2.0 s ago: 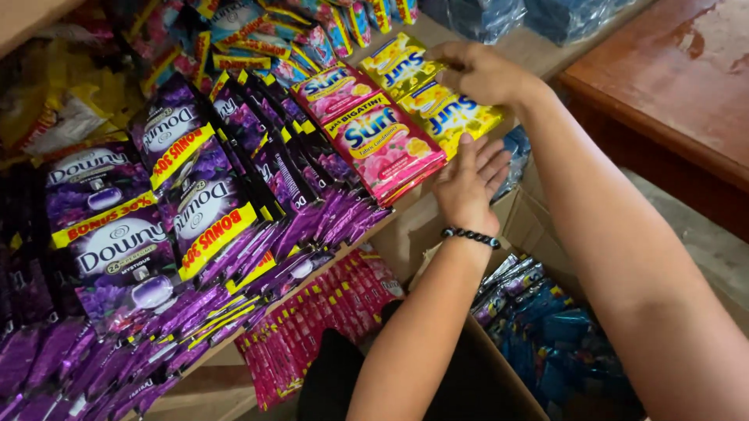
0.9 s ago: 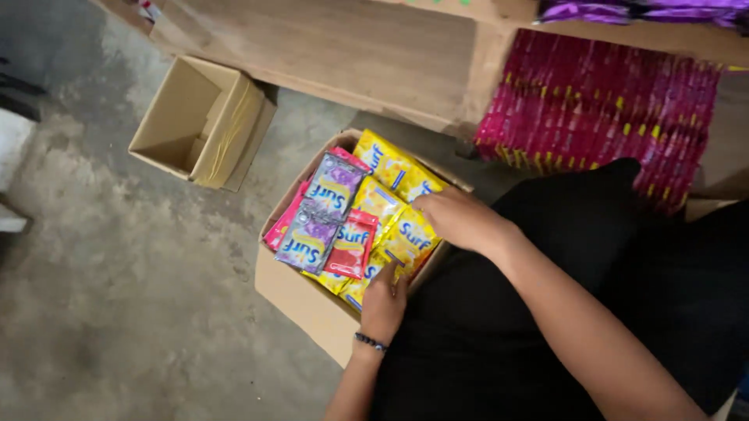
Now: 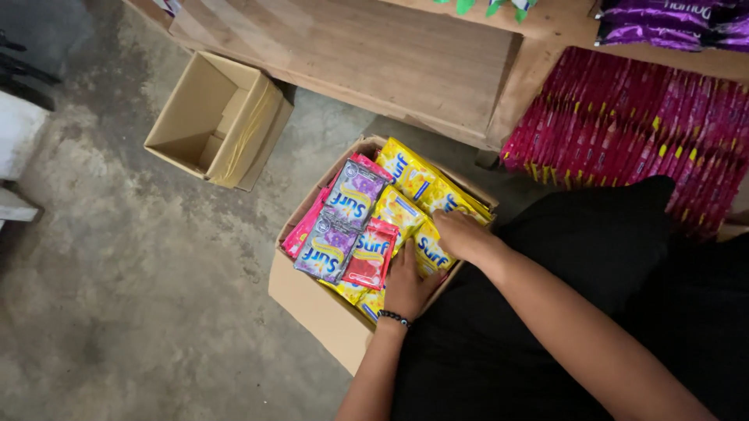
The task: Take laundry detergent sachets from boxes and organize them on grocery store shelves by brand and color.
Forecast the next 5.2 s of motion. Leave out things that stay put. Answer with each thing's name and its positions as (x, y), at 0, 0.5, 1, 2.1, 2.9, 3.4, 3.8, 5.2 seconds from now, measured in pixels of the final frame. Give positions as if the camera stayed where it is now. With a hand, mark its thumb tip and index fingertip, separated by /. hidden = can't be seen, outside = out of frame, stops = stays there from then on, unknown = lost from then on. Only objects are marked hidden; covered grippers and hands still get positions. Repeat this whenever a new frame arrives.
yellow Surf sachet strip: (424, 255) (427, 262) (425, 266) (414, 258) (419, 287) (489, 241) outside hidden
left hand: (444, 273)/(407, 238) (430, 271)/(402, 244) (418, 282)/(394, 266) (406, 243)/(398, 218) (399, 270)/(422, 263) (464, 237)/(456, 209) outside outside
right hand: (442, 237)/(442, 225) (454, 236)/(444, 229) (458, 229)/(448, 217) (413, 288)/(404, 237) (439, 378)/(426, 354) (517, 257)/(518, 209) outside outside

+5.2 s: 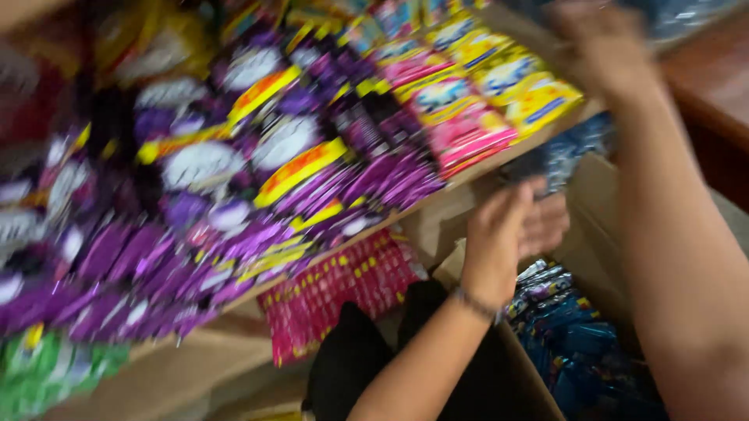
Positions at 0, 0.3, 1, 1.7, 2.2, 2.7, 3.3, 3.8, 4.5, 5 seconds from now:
yellow Surf sachet strip: outside outside outside outside outside outside (566, 219) (497, 33) (478, 65) hidden
left hand: (519, 190)/(539, 186) (365, 369)/(377, 347) outside outside outside outside (546, 256)/(504, 180) (470, 10)/outside (457, 141)/(448, 95) outside

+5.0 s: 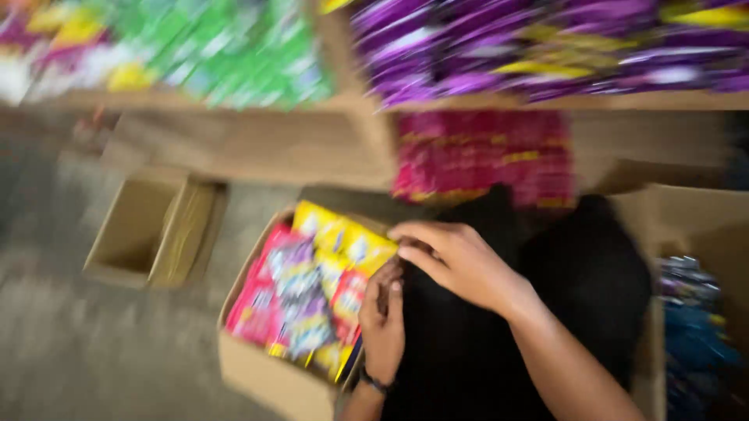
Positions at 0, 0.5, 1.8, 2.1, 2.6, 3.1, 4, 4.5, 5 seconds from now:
yellow Surf sachet strip: (330, 271) (335, 272) (346, 324) (347, 348) (381, 324) (375, 296) (536, 226) outside outside
red Surf sachet: (350, 304) (360, 301) (372, 304) stops
left hand: (397, 284)/(394, 263) (358, 299)/(331, 284) (316, 309)/(347, 295) (321, 308)/(346, 299) (337, 255)/(358, 248) (350, 241)/(366, 221) (536, 225)/(528, 187) outside outside
right hand: (407, 247)/(400, 231) (351, 267)/(343, 258) (357, 386)/(344, 374) outside unknown

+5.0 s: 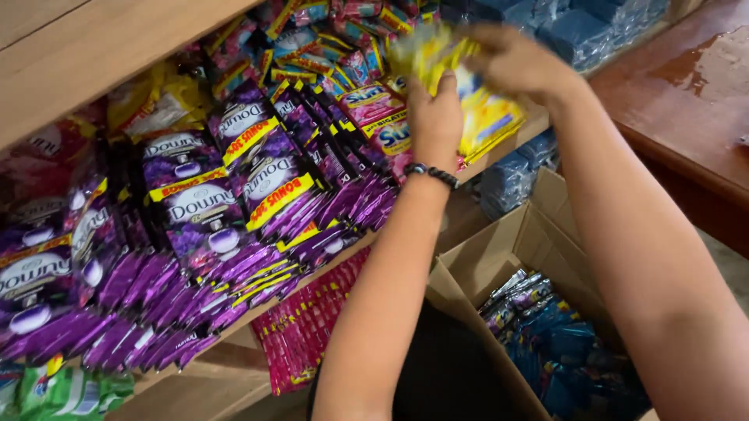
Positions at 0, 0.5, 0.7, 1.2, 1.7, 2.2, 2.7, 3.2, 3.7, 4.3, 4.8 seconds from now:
yellow Surf sachet strip: (463, 94) (431, 91) (394, 128) stops
left hand: (450, 74)/(430, 57) (457, 69)/(422, 71) (463, 182)/(432, 157) outside outside outside outside outside outside outside outside
right hand: (464, 63)/(454, 31) (455, 80)/(456, 57) (471, 97)/(463, 77) outside outside outside outside outside outside outside outside

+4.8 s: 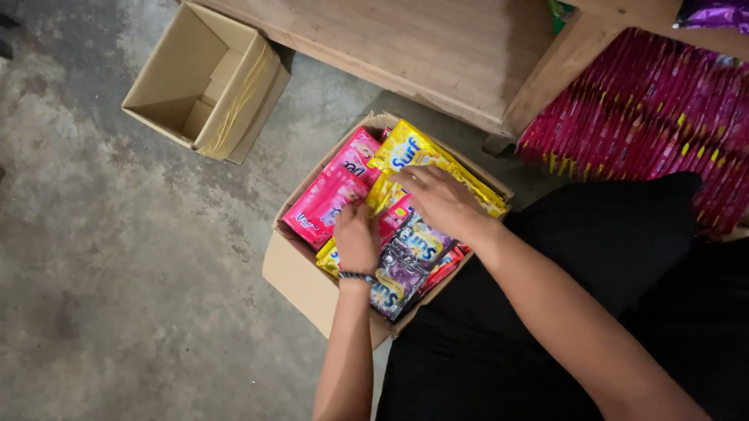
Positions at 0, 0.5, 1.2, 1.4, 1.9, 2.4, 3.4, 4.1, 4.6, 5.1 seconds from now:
yellow Surf sachet strip: (379, 203) (381, 201) (411, 154) (444, 155) (535, 353) (535, 242) hidden hidden hidden hidden
left hand: (375, 218)/(368, 212) (385, 221)/(370, 188) (391, 163)/(392, 144) (416, 159)/(411, 139) (370, 235)/(406, 220) (454, 218)/(488, 186) unknown
right hand: (415, 196)/(394, 175) (413, 212)/(404, 205) (409, 189)/(428, 123) (435, 168)/(433, 133) (693, 387)/(626, 376) (530, 214)/(559, 156) outside unknown

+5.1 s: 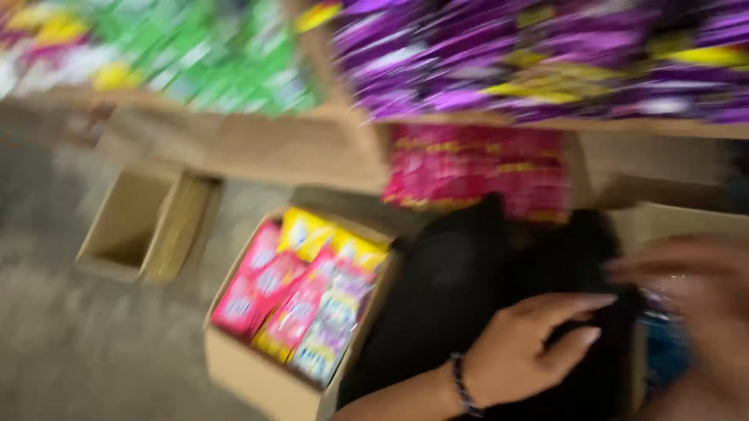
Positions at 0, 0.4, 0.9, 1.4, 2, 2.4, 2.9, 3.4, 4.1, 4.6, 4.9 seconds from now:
purple Surf sachet strip: (332, 324) (332, 324) (348, 343) (312, 319) (338, 276) outside outside outside hidden hidden hidden
red Surf sachet: (363, 318) (363, 318) (363, 318) (363, 318) (363, 318) (363, 318) (363, 318) (363, 318) (363, 318) (363, 318) (344, 323)
left hand: (591, 341)/(602, 310) (340, 317)/(343, 297) (345, 338)/(334, 326) (308, 320)/(303, 313) (322, 279)/(327, 259) (631, 377)/(699, 362) outside outside (390, 251)/(400, 247) (350, 328)/(337, 318) (355, 328)/(344, 323)
right hand: (598, 283)/(580, 271) (315, 320)/(316, 307) (368, 292)/(355, 278) (352, 272)/(347, 252) (357, 271)/(355, 237) (588, 282)/(642, 255) outside outside (527, 267)/(511, 259) (371, 301)/(368, 292) (372, 304)/(367, 288)

